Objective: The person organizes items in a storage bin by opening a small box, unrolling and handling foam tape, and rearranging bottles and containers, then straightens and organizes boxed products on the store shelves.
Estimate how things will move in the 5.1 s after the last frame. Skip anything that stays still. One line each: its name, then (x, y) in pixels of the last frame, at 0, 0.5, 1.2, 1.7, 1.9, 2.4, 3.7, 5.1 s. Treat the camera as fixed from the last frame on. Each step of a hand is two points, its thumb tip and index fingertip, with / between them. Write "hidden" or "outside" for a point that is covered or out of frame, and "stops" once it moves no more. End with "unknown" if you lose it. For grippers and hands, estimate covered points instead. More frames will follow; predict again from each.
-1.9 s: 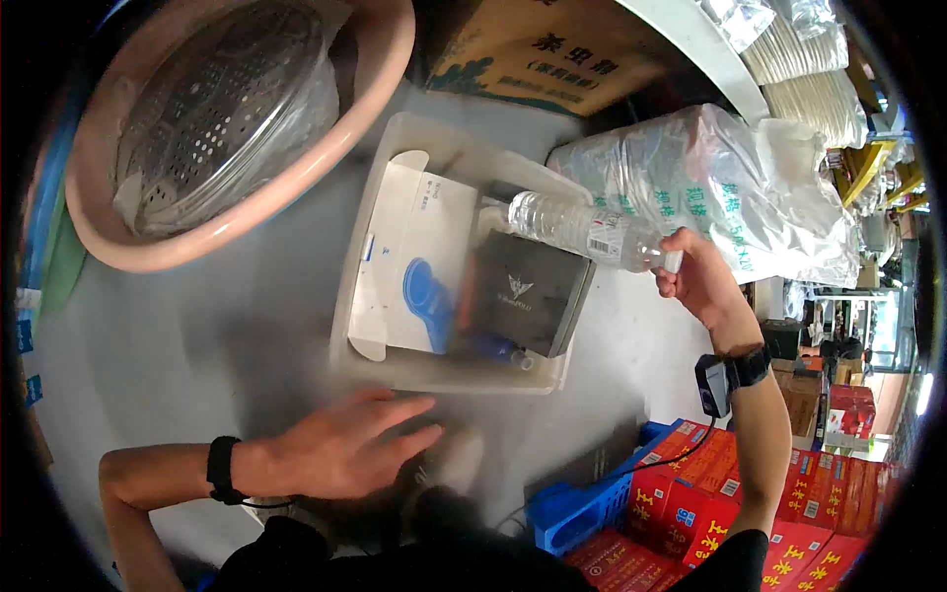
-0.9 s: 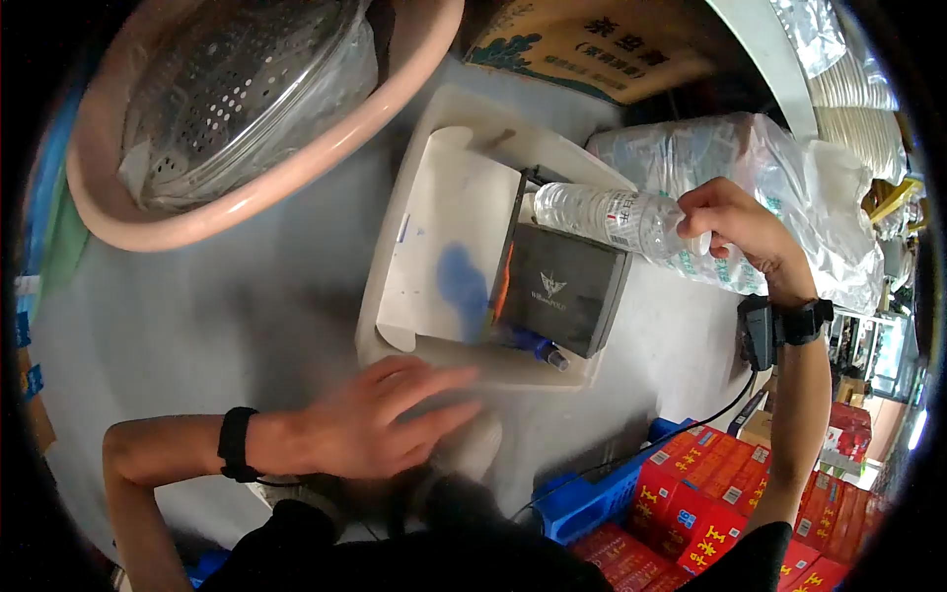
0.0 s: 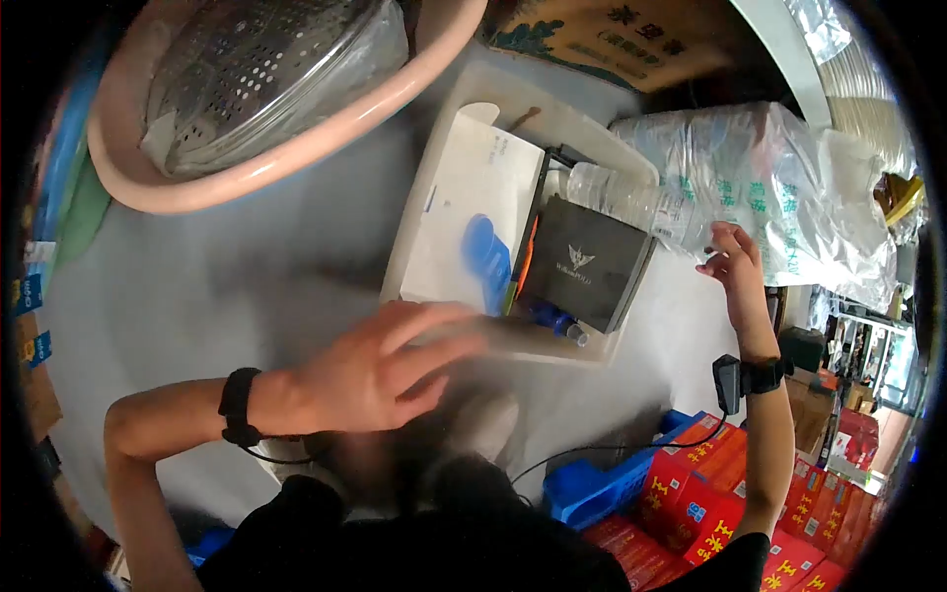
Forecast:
left hand: (433, 380)/(474, 343) (418, 289)/(442, 252) (391, 381)/(388, 361) (365, 380)/(366, 360) (365, 374)/(372, 354) (368, 369)/(382, 342) (379, 345)/(392, 318) (432, 358)/(453, 332)
right hand: (719, 228)/(712, 228) (676, 297)/(704, 241) (421, 308)/(430, 290) (457, 318)/(427, 313) (459, 327)/(425, 308) (454, 321)/(432, 297) (490, 228)/(475, 189) (552, 208)/(567, 130)

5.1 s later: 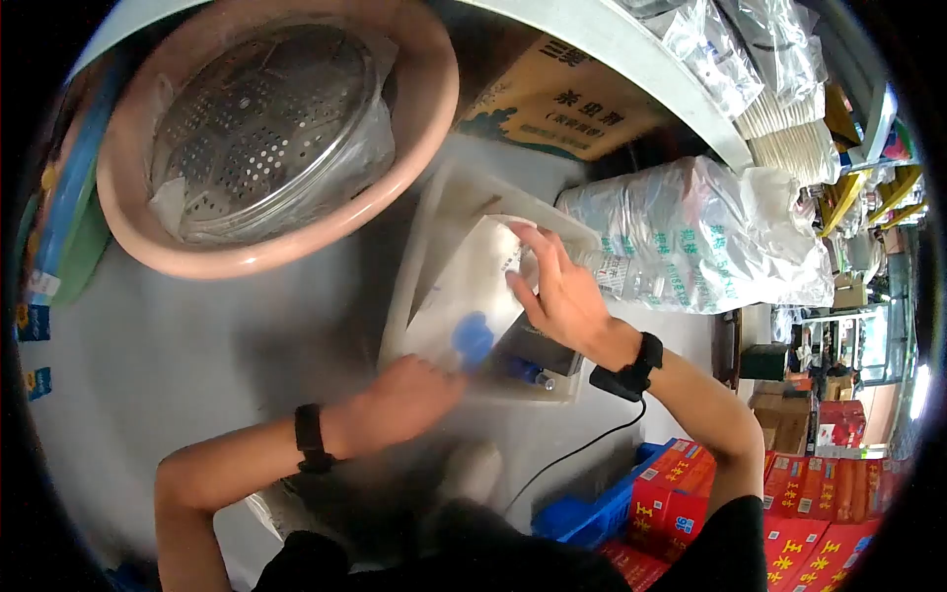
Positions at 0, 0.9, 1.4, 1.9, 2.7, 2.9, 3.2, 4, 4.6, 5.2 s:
white cardboard box with blue picture: (466, 296) (451, 289) (451, 300) (454, 288) (454, 281) (458, 284) (463, 284) (457, 277) (457, 289) (479, 284)
left hand: (426, 409)/(442, 385) (426, 407)/(442, 386) (430, 407)/(441, 381) (425, 415)/(416, 383) (412, 407)/(419, 384) (416, 389)/(428, 370) (449, 367)/(451, 332) (414, 348)/(420, 340) (419, 350)/(422, 334) (408, 331)/(414, 284)
right hand: (515, 281)/(525, 222) (456, 244)/(462, 203) (458, 265)/(460, 215) (439, 373)/(432, 332) (457, 370)/(436, 341) (481, 370)/(465, 348) (497, 368)/(487, 347) (458, 364)/(451, 346) (456, 277)/(430, 223) (626, 382)/(636, 364)

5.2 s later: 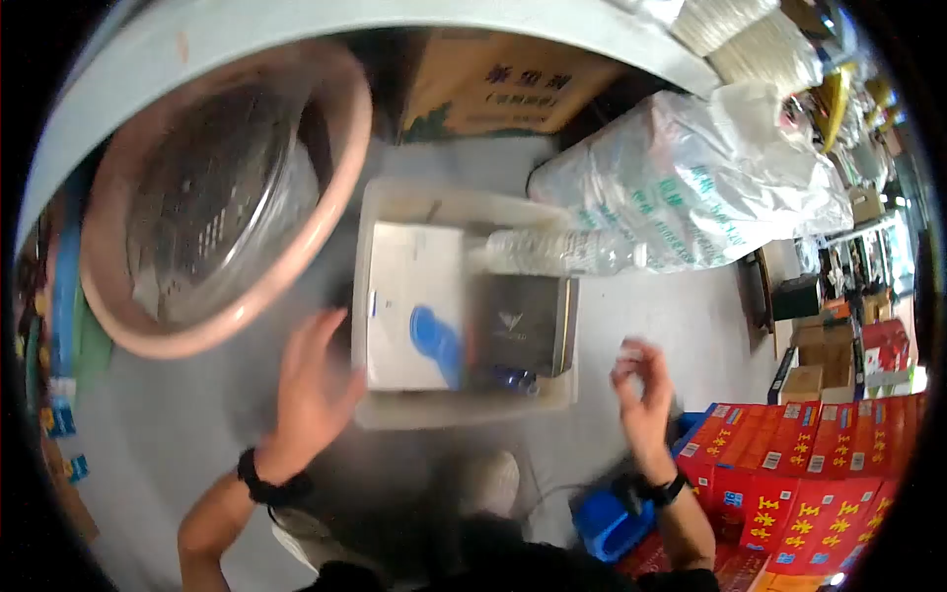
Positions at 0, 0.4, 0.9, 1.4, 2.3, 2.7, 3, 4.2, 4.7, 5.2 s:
clear plastic water bottle: (562, 253) (560, 255) (560, 160) (534, 124) stops
white cardboard box with blue picture: (416, 306) (419, 305) (426, 220) (439, 189) stops
translucent white storage bin: (466, 306) (467, 310) (475, 213) (494, 185) stops
left hand: (354, 370)/(345, 324) (360, 395)/(348, 403) (373, 272)/(372, 285) (439, 437)/(442, 436) (406, 351)/(510, 355) (400, 548)/(509, 513) (594, 571)/(616, 474) (746, 134)/(724, 94) (791, 80)/(778, 36) (678, 87)/(714, 54)
right hand: (619, 374)/(628, 352) (527, 436)/(552, 395) (539, 318)/(558, 288) (447, 340)/(426, 337) (460, 347)/(482, 272) (683, 355)/(694, 326) (774, 171)/(777, 189) (693, 82)/(714, 36) (834, 73)/(838, 55) outside

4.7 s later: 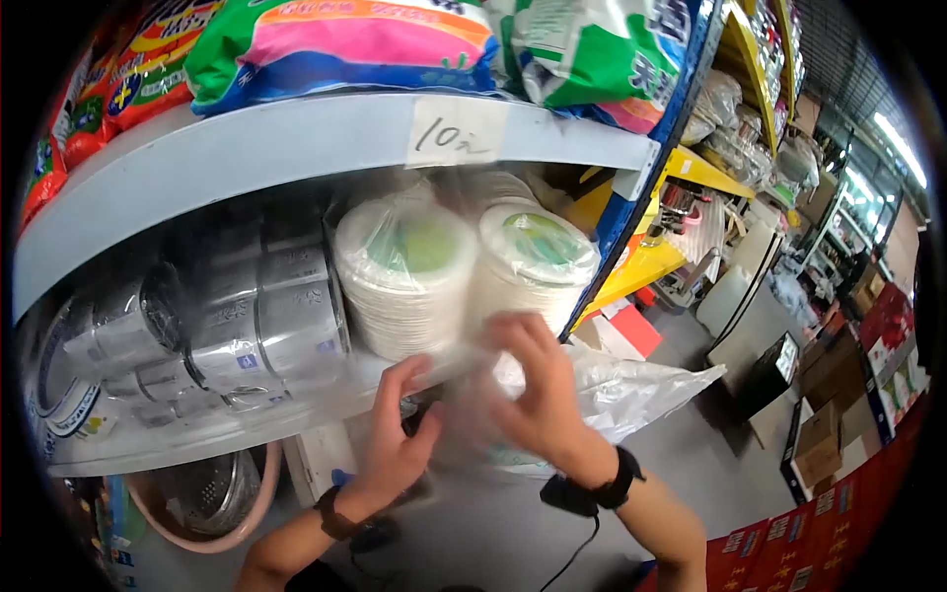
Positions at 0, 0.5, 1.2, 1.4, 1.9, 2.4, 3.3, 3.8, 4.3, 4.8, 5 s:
left hand: (438, 406)/(425, 359) (417, 403)/(432, 363) (442, 450)/(455, 385) (391, 402)/(374, 318) unknown
right hand: (478, 369)/(484, 334) (404, 227)/(405, 194) (439, 284)/(427, 238) (439, 276)/(413, 207) (426, 207)/(491, 77) (432, 177)/(480, 81) (567, 299)/(579, 232) (186, 480)/(213, 488) (149, 555)/(154, 553) (217, 522)/(215, 525) (280, 532)/(277, 535)

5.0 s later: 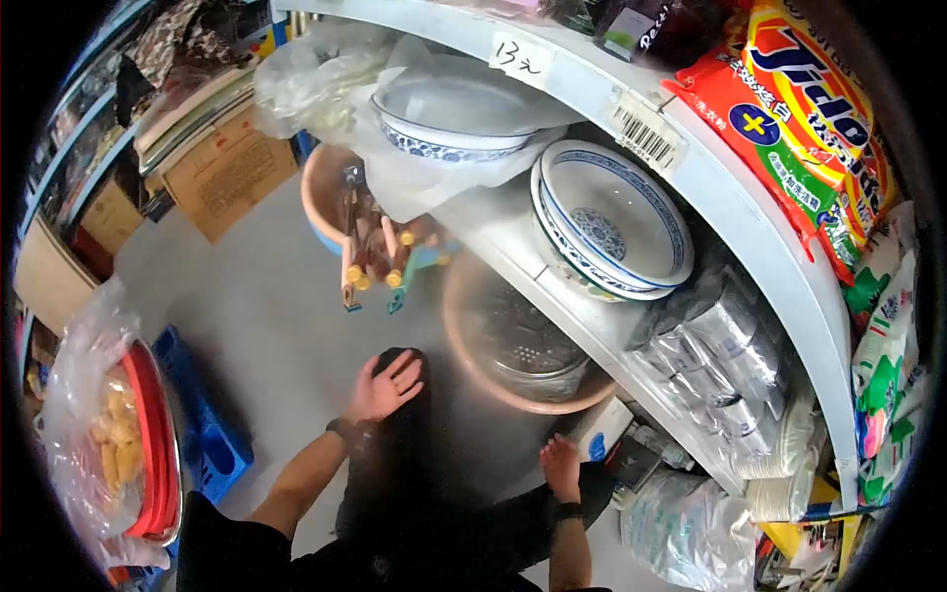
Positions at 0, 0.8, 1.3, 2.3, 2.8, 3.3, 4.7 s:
left hand: (375, 355)/(407, 351) (435, 356)/(461, 364) (465, 373)/(473, 378) (721, 236)/(738, 182) (719, 228)/(741, 180) (717, 246)/(737, 178) unknown
right hand: (564, 443)/(555, 440) (560, 448)/(550, 443) (593, 444)/(582, 431) (784, 342)/(832, 330) (791, 348)/(836, 330) (794, 337)/(834, 326) unknown

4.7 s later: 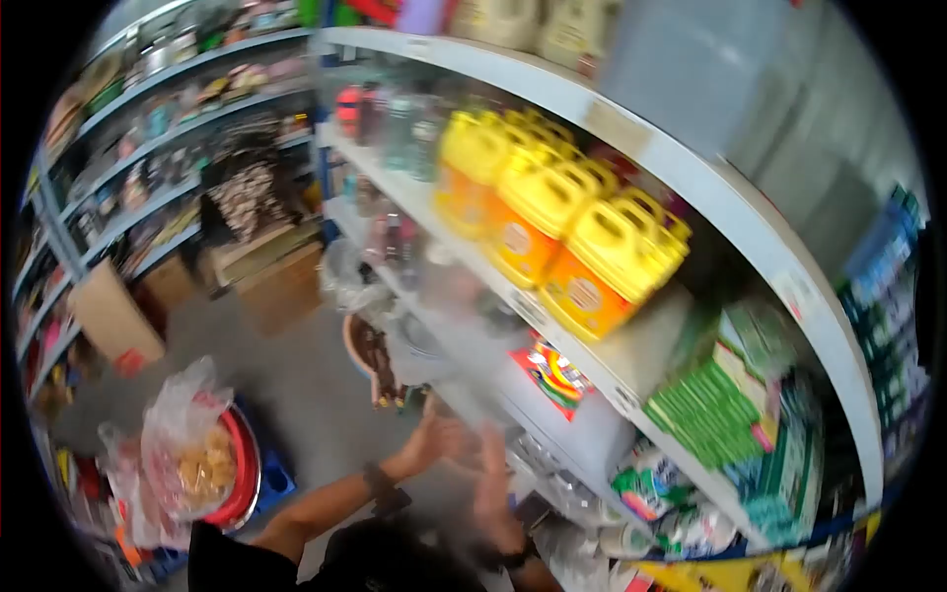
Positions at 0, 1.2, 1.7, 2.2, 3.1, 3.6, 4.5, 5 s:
clear plastic bag with white contents: hidden (761, 337) (761, 337) (761, 337) (760, 343) (759, 353) (763, 383) (775, 403)
left hand: (444, 411)/(470, 423) (546, 575)/(574, 559) (533, 499)/(552, 485) (567, 452)/(582, 439) (541, 397)/(551, 396) (601, 429)/(610, 437) (646, 428)/(663, 462) (674, 417)/(697, 439)
right hand: (450, 467)/(466, 431) (563, 543)/(539, 525) (663, 550)/(618, 527) (776, 423)/(776, 407) (799, 355)/(799, 356) (791, 398)/(790, 405) (785, 374)/(812, 345) (801, 420)/(799, 416)

